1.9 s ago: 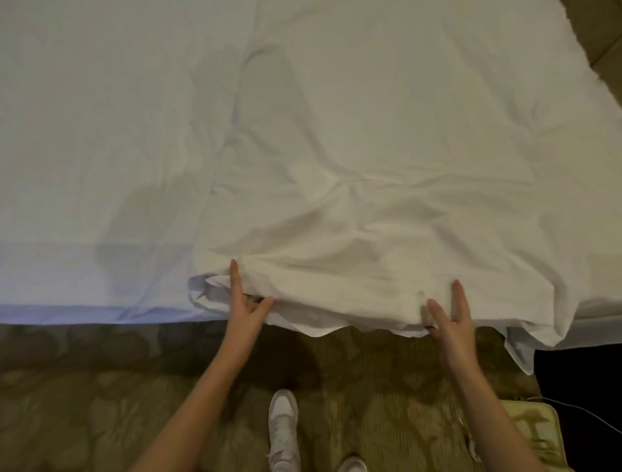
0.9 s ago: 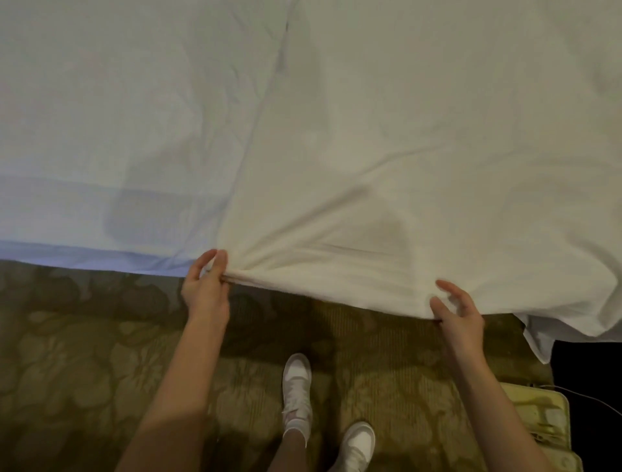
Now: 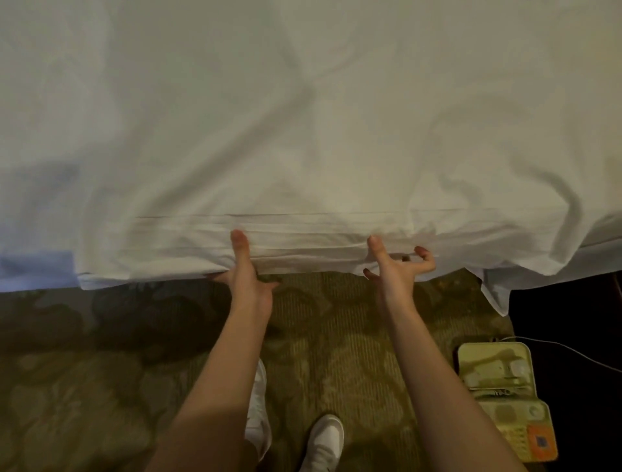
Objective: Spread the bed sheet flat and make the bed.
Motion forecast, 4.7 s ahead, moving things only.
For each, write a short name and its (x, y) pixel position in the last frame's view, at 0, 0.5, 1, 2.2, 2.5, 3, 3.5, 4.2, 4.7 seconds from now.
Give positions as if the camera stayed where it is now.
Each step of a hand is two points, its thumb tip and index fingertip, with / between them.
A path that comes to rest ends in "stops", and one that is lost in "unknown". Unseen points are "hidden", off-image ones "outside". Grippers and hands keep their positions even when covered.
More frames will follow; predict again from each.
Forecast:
folded white bed sheet: (330, 97) (349, 95) (351, 107) outside outside outside outside outside outside
left hand: (240, 226)/(222, 261) (278, 253)/(188, 262) (273, 241)/(260, 221) outside outside outside outside outside outside
right hand: (366, 241)/(412, 243) (348, 264)/(412, 270) (347, 250)/(393, 236) (487, 4)/outside outside outside outside outside outside

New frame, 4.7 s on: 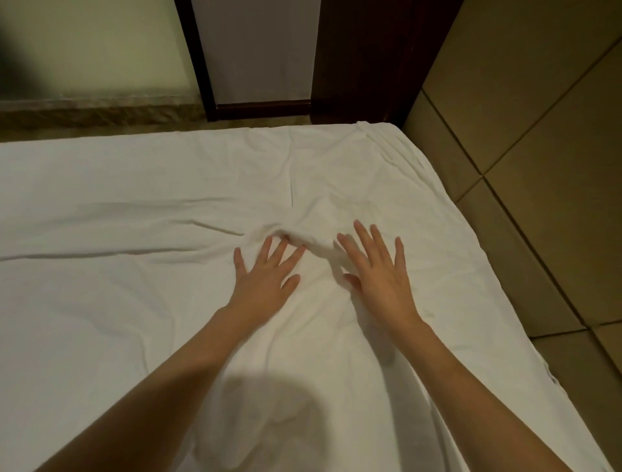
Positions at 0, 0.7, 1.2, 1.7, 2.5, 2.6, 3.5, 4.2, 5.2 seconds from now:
folded white bed sheet: (224, 341) (220, 327) (202, 332) (184, 386) (243, 448) (255, 460) outside outside outside
left hand: (298, 270)/(301, 241) (216, 236)/(208, 234) (189, 280)/(187, 247) (155, 426)/(150, 385) outside outside outside outside outside
right hand: (346, 274)/(343, 233) (321, 247)/(326, 221) (303, 259)/(313, 232) (331, 404)/(338, 369) outside outside outside outside outside

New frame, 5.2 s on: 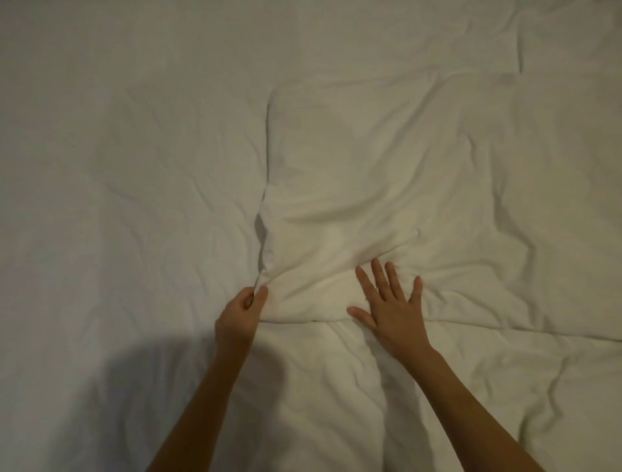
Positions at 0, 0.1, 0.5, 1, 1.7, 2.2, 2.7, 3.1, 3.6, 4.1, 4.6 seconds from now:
folded white bed sheet: (466, 204) (469, 207) (472, 219) (397, 334) (319, 396) (332, 373) (416, 371) (521, 348) (566, 349) (508, 322) (494, 309)
left hand: (268, 290)/(258, 311) (277, 293)/(265, 318) (277, 288)/(275, 288) (207, 455)/(211, 458) (184, 389)/(200, 365) (187, 305)/(182, 275) (322, 243)/(315, 196) (587, 225)/(547, 184) outside (498, 255)/(506, 232) (552, 199)/(564, 171)
right hand: (348, 303)/(360, 274) (343, 317)/(355, 280) (359, 307)/(354, 292) (306, 464)/(297, 430) outside outside outside outside outside (614, 354)/(621, 336) (618, 306)/(619, 312)

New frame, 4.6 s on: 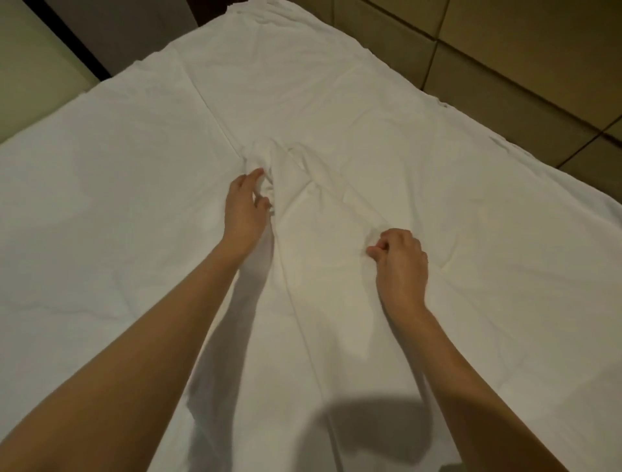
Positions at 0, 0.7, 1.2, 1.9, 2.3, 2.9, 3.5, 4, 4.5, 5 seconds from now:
folded white bed sheet: (287, 326) (290, 296) (292, 291) (313, 314) (316, 369) (325, 390) (271, 272) (226, 222) (240, 237) (237, 236)
left hand: (264, 198)/(256, 170) (279, 148)/(269, 136) (275, 176)/(266, 154) (359, 336)/(347, 297) (318, 464)/(300, 430) outside (82, 339)/(96, 328) (157, 197)/(115, 174) (197, 232)/(186, 221) (177, 305)/(149, 315)
right hand: (372, 245)/(379, 248) (410, 223)/(412, 239) (388, 232)/(397, 215) (432, 312)/(432, 274) (472, 391)/(457, 343) (484, 361)/(475, 337) (395, 149)/(375, 166) (228, 164)/(213, 128) (250, 182)/(240, 163) (312, 284)/(304, 253)

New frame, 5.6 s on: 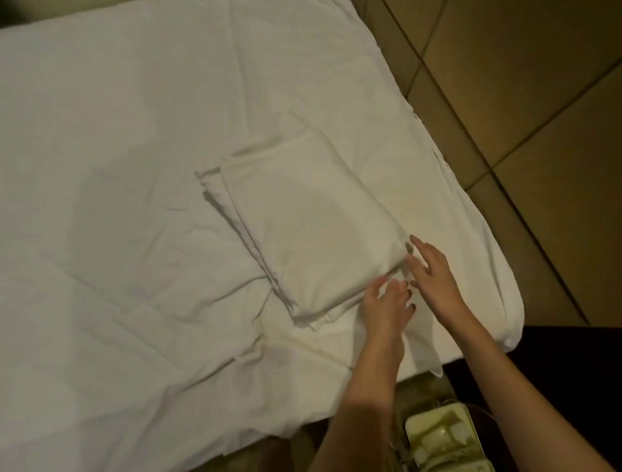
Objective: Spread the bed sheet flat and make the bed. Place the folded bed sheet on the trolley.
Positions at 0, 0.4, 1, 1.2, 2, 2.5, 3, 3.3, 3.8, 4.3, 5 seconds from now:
folded white bed sheet: (309, 224) (310, 220) (321, 223) (317, 226) (206, 223) hidden hidden hidden hidden hidden hidden
left hand: (398, 284)/(396, 275) (288, 251)/(258, 229) (292, 254)/(270, 219) (306, 257)/(271, 223) (191, 231)/(72, 137) unknown
right hand: (406, 253)/(409, 234) (318, 286)/(339, 261) (370, 291)/(409, 287) (325, 286)/(373, 293) (276, 216)/(361, 144) unknown

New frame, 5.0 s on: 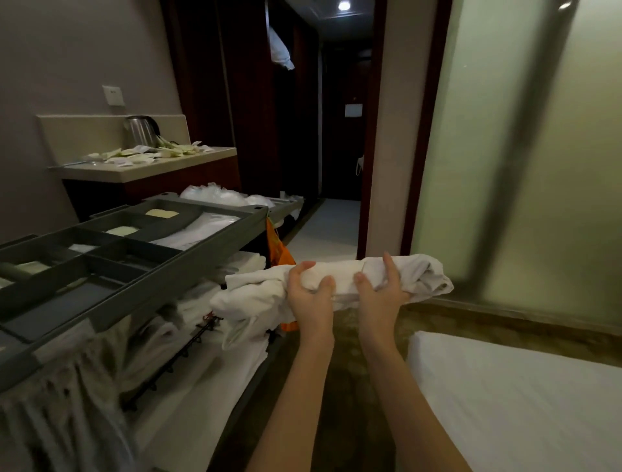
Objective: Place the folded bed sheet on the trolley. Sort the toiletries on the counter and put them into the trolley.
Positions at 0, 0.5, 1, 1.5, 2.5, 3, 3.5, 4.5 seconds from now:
folded white bed sheet: (332, 285) (313, 337) (273, 358) (224, 379) (199, 368) (170, 374) (172, 378) hidden
left hand: (328, 274)/(313, 258) (310, 323)/(301, 317) (268, 351)/(260, 348) (222, 373)/(217, 374) (211, 373)/(186, 369) (187, 384)/(161, 376) (211, 377)/(202, 366) (285, 215)/(282, 203)
right hand: (361, 268)/(385, 249) (330, 320)/(344, 306) (284, 341)/(296, 325) (238, 359)/(251, 339) (212, 356)/(219, 334) (187, 364)/(192, 346) (237, 359)/(236, 343) (318, 219)/(322, 210)

